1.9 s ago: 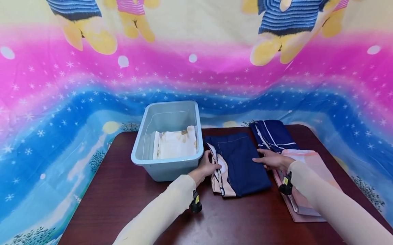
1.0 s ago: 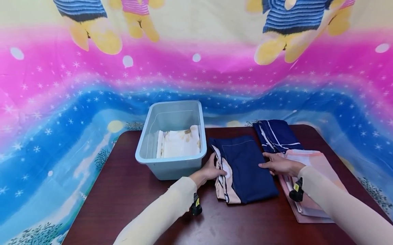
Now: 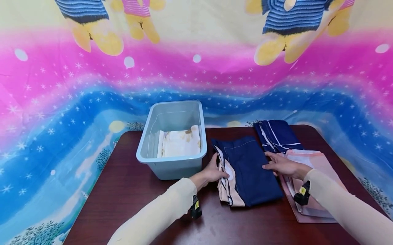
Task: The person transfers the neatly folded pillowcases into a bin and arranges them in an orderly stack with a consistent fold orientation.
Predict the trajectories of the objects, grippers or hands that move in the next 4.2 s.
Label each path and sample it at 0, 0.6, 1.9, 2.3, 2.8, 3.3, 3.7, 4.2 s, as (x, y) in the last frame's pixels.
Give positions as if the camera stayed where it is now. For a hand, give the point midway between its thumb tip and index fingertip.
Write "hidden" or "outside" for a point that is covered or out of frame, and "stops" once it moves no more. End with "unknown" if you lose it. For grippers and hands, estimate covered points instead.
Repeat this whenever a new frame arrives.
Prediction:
navy pillowcase with peach print: (247, 171) (250, 171) (253, 172) (254, 169) (255, 166) (254, 163) (254, 162) (254, 160)
left hand: (225, 163) (226, 162) (230, 163) (229, 160) (231, 156) (228, 153) (228, 151) (227, 148)
right hand: (265, 159) (268, 156) (271, 158) (271, 155) (274, 152) (274, 147) (271, 146) (272, 141)

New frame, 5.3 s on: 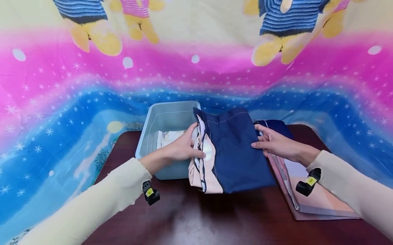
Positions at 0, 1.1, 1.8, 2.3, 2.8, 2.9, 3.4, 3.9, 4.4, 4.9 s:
navy pillowcase with peach print: (230, 151) (211, 144) (199, 141) (193, 137) (187, 133) (186, 132) (181, 129) (177, 129) (173, 126) (171, 124)
left hand: (203, 137) (185, 131) (176, 126) (170, 122) (165, 119) (164, 119) (160, 115) (157, 114) (153, 112) (153, 110)
right hand: (251, 137) (234, 131) (225, 128) (219, 124) (214, 121) (213, 120) (210, 117) (204, 115) (200, 113) (198, 112)

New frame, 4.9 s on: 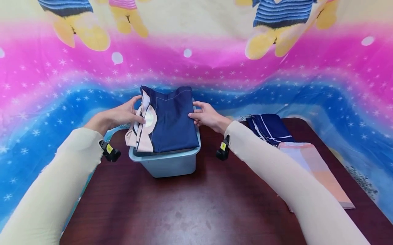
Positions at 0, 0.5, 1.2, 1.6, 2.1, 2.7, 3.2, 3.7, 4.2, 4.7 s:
navy pillowcase with peach print: (165, 121) (166, 122) (167, 127) (170, 128) (171, 136) (175, 136) stops
left hand: (146, 107) (147, 107) (151, 114) (154, 116) (155, 117) (159, 122) (162, 125) (161, 126) (163, 127) (174, 132)
right hand: (192, 108) (191, 109) (190, 114) (189, 115) (188, 116) (187, 117) (186, 118) (187, 118) (193, 119) (203, 118)

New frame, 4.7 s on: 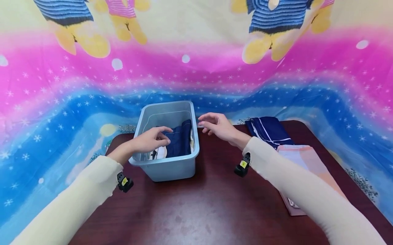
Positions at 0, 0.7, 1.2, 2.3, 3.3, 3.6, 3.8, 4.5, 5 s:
left hand: (173, 136) (181, 140) (188, 144) (207, 148) (221, 159) (222, 164) (223, 167) (223, 175) (220, 177)
right hand: (201, 122) (210, 130) (218, 134) (234, 143) (246, 146) (250, 147) (251, 149) (259, 150) (263, 150)

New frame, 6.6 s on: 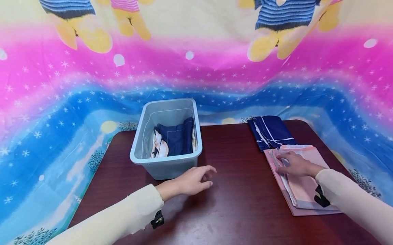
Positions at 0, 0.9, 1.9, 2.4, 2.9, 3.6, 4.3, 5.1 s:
pink plaid pillowcase: (306, 178) (302, 180) (282, 180) (273, 177) (267, 175) stops
navy pillowcase with white stripes: (271, 131) (271, 132) (265, 132) (261, 131) stops
left hand: (217, 179) (218, 180) (224, 178) (224, 177) (227, 178) (229, 177) (229, 171) (237, 173)
right hand: (279, 164) (275, 166) (255, 166) (248, 163) (240, 160) (244, 161) (263, 155) (291, 160)

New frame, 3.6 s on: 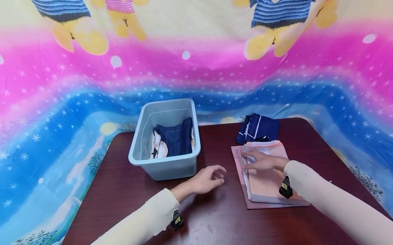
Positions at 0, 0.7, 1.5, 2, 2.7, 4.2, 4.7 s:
left hand: (228, 177) (228, 171) (237, 172) (236, 175) (238, 177) (248, 171) (249, 170)
right hand: (243, 160) (263, 154) (291, 158) (288, 162) (286, 168) stops

